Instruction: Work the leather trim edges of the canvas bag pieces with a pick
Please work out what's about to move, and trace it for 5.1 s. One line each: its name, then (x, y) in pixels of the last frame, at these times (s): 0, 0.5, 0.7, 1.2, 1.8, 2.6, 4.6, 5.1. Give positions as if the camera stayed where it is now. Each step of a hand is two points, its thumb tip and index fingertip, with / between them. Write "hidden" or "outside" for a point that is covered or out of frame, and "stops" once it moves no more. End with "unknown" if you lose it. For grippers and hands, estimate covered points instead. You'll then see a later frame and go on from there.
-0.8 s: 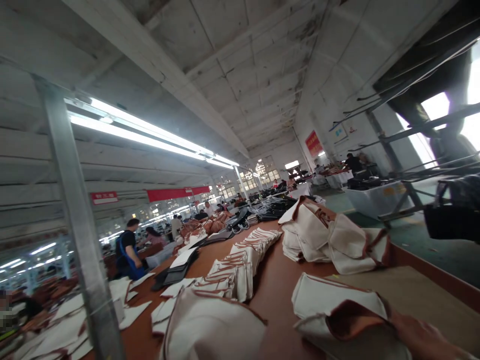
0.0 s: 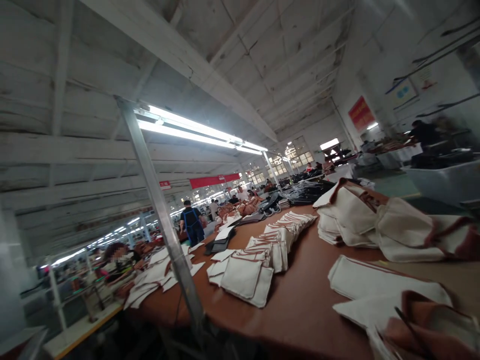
metal pick with red handle: hidden (406, 324) (400, 315) (409, 317) (417, 318) (420, 323) (421, 322) (436, 330)
canvas bag piece with leather trim: hidden (383, 355) (385, 344) outside outside outside outside outside

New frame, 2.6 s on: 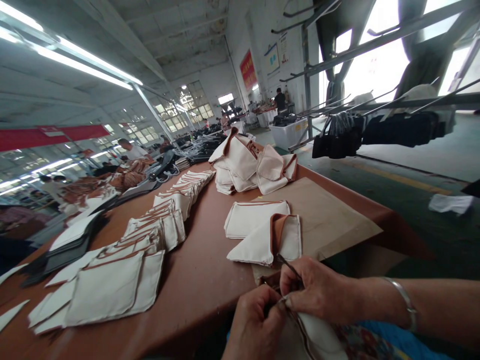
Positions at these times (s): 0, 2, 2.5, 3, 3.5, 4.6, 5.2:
metal pick with red handle: (293, 271) (300, 284) (312, 290) (325, 280) (280, 340) (321, 313) (320, 316)
canvas bag piece with leather trim: (306, 330) (313, 335) (318, 351) (322, 359) outside (320, 359) outside
left hand: (288, 302)/(281, 318) (298, 327)/(290, 340) (294, 331)/(293, 354) outside outside outside outside
right hand: (293, 306)/(287, 301) (310, 328)/(318, 326) (316, 331)/(323, 331) (327, 340)/(331, 328) outside outside/(321, 347) (332, 354)/outside

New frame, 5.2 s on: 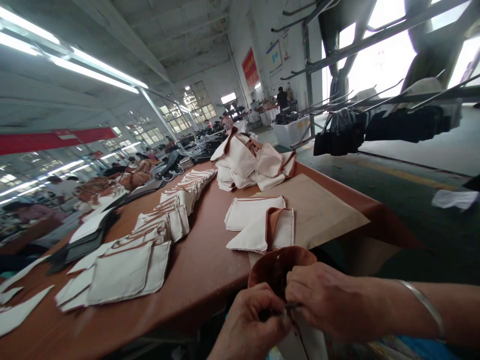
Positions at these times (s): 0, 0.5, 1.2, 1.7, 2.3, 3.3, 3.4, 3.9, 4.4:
metal pick with red handle: (294, 283) (294, 286) (293, 280) (296, 279) (294, 275) (306, 282) (306, 282) (307, 285) (296, 296)
canvas bag piece with leather trim: (294, 315) (296, 326) (293, 331) (291, 332) (297, 328) (297, 328) (298, 329) (298, 328) (293, 338)
left hand: (288, 325)/(289, 332) (287, 321)/(279, 334) (280, 310)/(279, 323) (271, 321)/(278, 318) (269, 317)/(276, 321) (270, 308)/(274, 305) (269, 322)/(277, 312) (274, 323)/(283, 318) (269, 307)/(271, 326)
right hand: (300, 309)/(299, 315) (301, 309)/(298, 316) (291, 315)/(290, 311) (294, 304)/(290, 306) (297, 304)/(287, 315) (299, 305)/(286, 307) (298, 304)/(284, 305) (300, 309)/(285, 310) (304, 331)/(301, 338)

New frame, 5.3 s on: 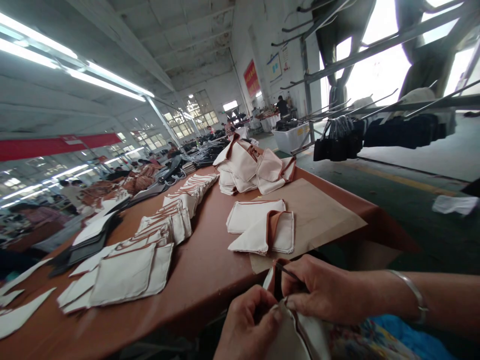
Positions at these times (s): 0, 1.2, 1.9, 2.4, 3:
metal pick with red handle: (293, 275) hidden (290, 280) (304, 289) (301, 284)
left hand: (288, 312)/(278, 319) (294, 308)/(274, 334) (281, 329)/(270, 346) (288, 327)/(271, 345) (280, 334)/(270, 348)
right hand: (298, 307)/(293, 307) (314, 342)/(300, 331) (289, 303)/(310, 320) (302, 339)/(304, 334) (304, 341)/(308, 333)

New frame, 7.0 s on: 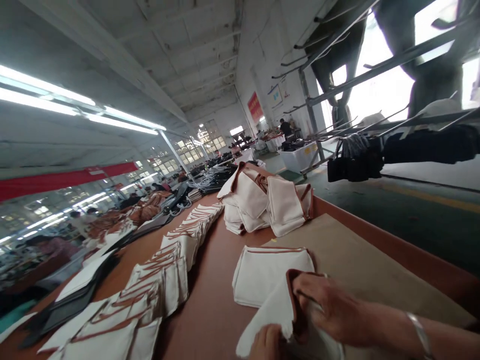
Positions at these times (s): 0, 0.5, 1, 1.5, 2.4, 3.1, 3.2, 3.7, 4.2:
metal pick with red handle: hidden hidden hidden outside outside (350, 356) outside outside outside
canvas bag piece with leather trim: (285, 318) (311, 320) outside outside outside outside outside outside outside

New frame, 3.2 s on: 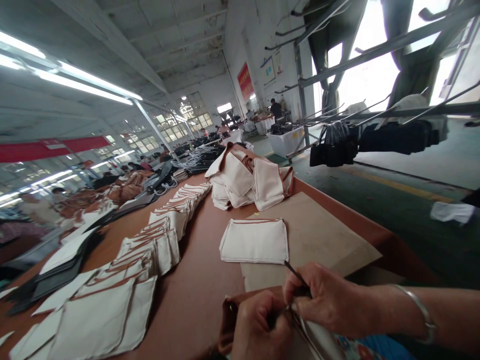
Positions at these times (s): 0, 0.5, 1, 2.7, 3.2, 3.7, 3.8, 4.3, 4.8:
metal pick with red handle: (299, 277) (305, 276) (313, 274) (311, 287) (307, 298) (307, 285) (307, 281) (310, 288) (309, 289)
canvas bag piece with leather trim: (289, 330) (291, 328) (293, 326) (295, 334) (294, 336) (298, 341) (298, 339) (301, 347) (302, 347)
left hand: (292, 310)/(290, 326) (293, 311)/(289, 332) (294, 329)/(289, 342) unknown
right hand: (302, 309)/(290, 308) (311, 329)/(308, 333) (305, 298)/(311, 310) (317, 326)/(293, 325) (326, 326)/(330, 339) (313, 327)/(302, 331) (313, 324)/(300, 328) (322, 330)/(304, 336) (321, 336)/(305, 337)

